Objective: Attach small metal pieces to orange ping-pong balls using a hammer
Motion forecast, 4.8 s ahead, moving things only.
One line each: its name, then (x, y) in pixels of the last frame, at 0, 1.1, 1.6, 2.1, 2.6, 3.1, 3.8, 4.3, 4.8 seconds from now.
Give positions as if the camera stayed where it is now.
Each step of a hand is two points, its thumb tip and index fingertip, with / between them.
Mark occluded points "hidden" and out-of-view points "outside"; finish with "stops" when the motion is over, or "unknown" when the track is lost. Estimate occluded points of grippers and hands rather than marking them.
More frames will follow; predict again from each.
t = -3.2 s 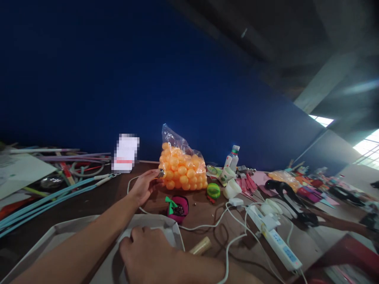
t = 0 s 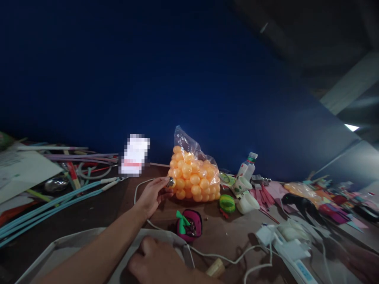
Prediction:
shiny silver metal ball: (171, 182) (171, 182) (176, 187) stops
small metal piece: hidden (175, 197) (182, 190) stops
left hand: (169, 180)/(169, 179) (169, 180)/(172, 178) (175, 185)/(179, 182) (175, 186)/(178, 184) (177, 187)/(179, 184) stops
right hand: (137, 278)/(135, 270) (179, 201)/(178, 198) (184, 192)/(185, 188) (183, 194)/(185, 192) stops

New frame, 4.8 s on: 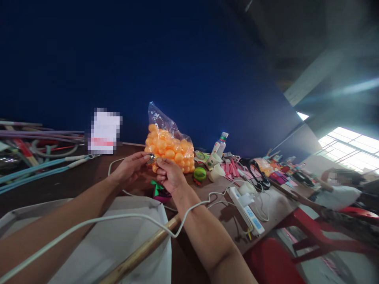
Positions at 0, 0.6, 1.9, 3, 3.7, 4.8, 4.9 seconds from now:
shiny silver metal ball: (152, 158) (152, 159) (149, 157) (140, 150) stops
wooden-handled hammer: (142, 252) (142, 252) (142, 252) (152, 165) (160, 156) (155, 159) (156, 157)
left hand: (151, 158)/(152, 156) (151, 158)/(153, 157) (148, 155)/(151, 155) (137, 151)/(137, 150) stops
right hand: (156, 160)/(159, 162) (156, 162)/(159, 164) (161, 155)/(161, 159) (157, 172)/(157, 177) (163, 163)/(164, 163) stops

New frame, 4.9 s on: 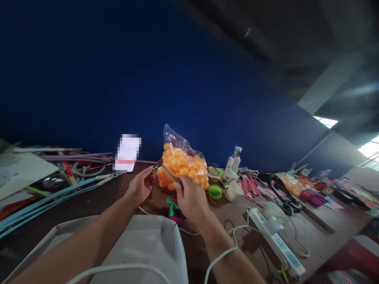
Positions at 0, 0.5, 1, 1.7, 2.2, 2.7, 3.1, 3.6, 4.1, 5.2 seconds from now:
wooden-handled hammer: (172, 176) (171, 178) (171, 178) (171, 176) (171, 177) (167, 194) (188, 230) (175, 267) stops
right hand: (177, 184)/(177, 183) (176, 185)/(176, 184) (177, 185)/(176, 184) (176, 185)/(177, 183) (176, 184)/(177, 183) (170, 200)/(170, 200) outside/(149, 276) (168, 214)/(171, 217) (180, 206)/(178, 209) (179, 207)/(179, 209)

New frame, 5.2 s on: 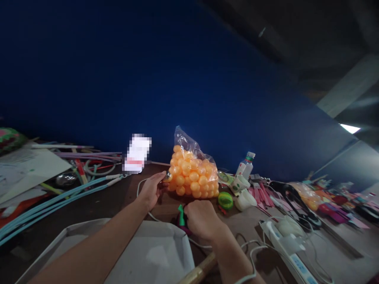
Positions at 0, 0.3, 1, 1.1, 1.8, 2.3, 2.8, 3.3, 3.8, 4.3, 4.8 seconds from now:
shiny silver metal ball: (168, 176) (168, 176) (168, 177) (168, 177) (168, 176) (168, 174) (177, 179) (180, 183) (182, 186) stops
left hand: (166, 174)/(165, 174) (166, 174)/(165, 174) (166, 175)/(166, 175) (165, 174)/(166, 175) (166, 174)/(166, 174) (165, 173)/(169, 171) (176, 182)/(179, 173) (179, 188)/(182, 179) (184, 190)/(184, 179) stops
right hand: (190, 216)/(189, 218) (189, 215)/(188, 219) (189, 218)/(188, 221) (190, 216)/(188, 220) (193, 215)/(187, 214) (188, 193)/(187, 191) (187, 188)/(187, 187) (191, 185)/(190, 184) (190, 185)/(190, 184) (191, 185)/(191, 187) (192, 186)/(191, 187)

